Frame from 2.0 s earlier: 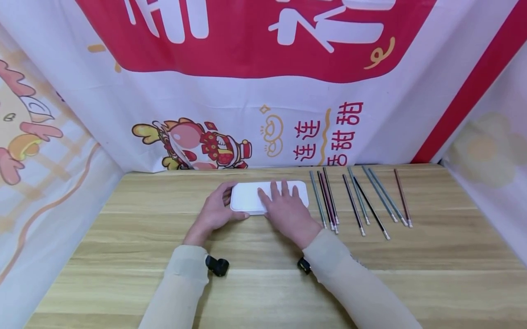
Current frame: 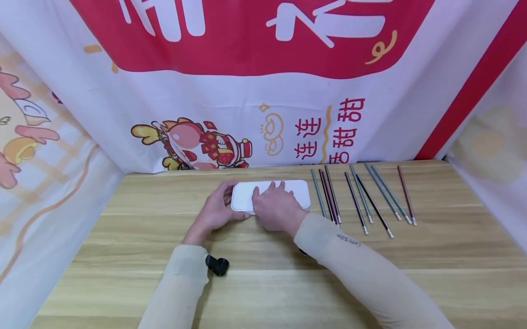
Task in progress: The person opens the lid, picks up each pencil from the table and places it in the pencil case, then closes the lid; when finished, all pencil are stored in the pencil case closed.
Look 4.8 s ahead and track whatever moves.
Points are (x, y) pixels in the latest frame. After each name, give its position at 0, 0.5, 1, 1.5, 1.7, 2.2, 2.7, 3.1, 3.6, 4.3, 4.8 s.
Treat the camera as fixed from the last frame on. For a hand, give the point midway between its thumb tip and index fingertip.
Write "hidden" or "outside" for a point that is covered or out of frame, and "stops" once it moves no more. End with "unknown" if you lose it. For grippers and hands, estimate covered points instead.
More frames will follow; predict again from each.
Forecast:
right hand: (253, 198) (256, 199) (282, 199) (292, 197) (294, 197) (295, 188) (295, 173) (295, 163) (296, 161) stops

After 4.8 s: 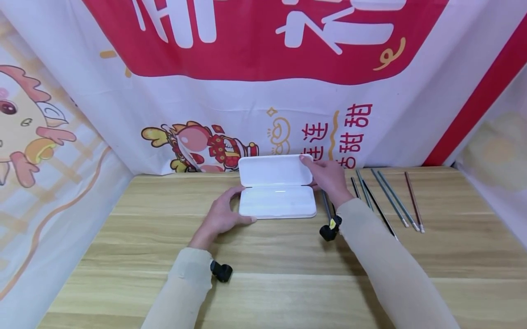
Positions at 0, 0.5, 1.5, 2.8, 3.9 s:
right hand: (302, 162) (301, 162) (327, 166) (397, 204) (421, 221)

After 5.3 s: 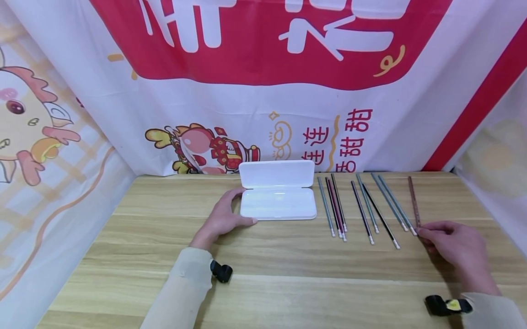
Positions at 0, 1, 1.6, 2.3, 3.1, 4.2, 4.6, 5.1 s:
red pencil: (414, 204) (408, 200) (402, 186) (359, 188) (302, 195) (276, 202) (276, 202) hidden
right hand: (418, 228) (422, 222) (414, 215) (380, 212) (329, 201) (301, 197) stops

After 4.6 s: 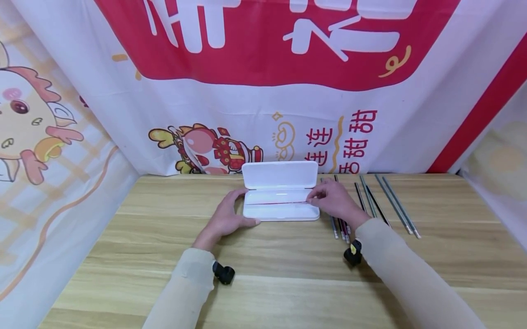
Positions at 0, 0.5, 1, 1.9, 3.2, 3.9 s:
right hand: (304, 200) (304, 201) (319, 194) (351, 204) (402, 221) (413, 226)

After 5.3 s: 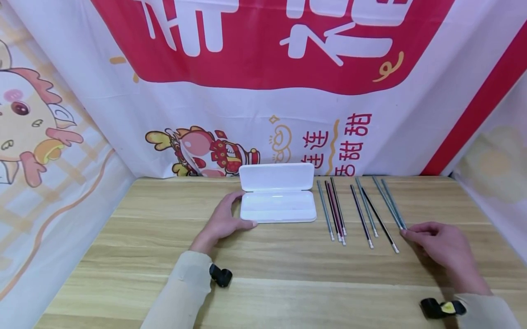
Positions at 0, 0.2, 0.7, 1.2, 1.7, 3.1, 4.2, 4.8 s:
gray-blue pencil: (395, 207) (395, 207) (397, 206) (398, 205) (399, 195) (343, 208) (315, 208) (287, 201)
right hand: (404, 229) (404, 230) (405, 230) (406, 229) (406, 223) (366, 228) (342, 218) (314, 199)

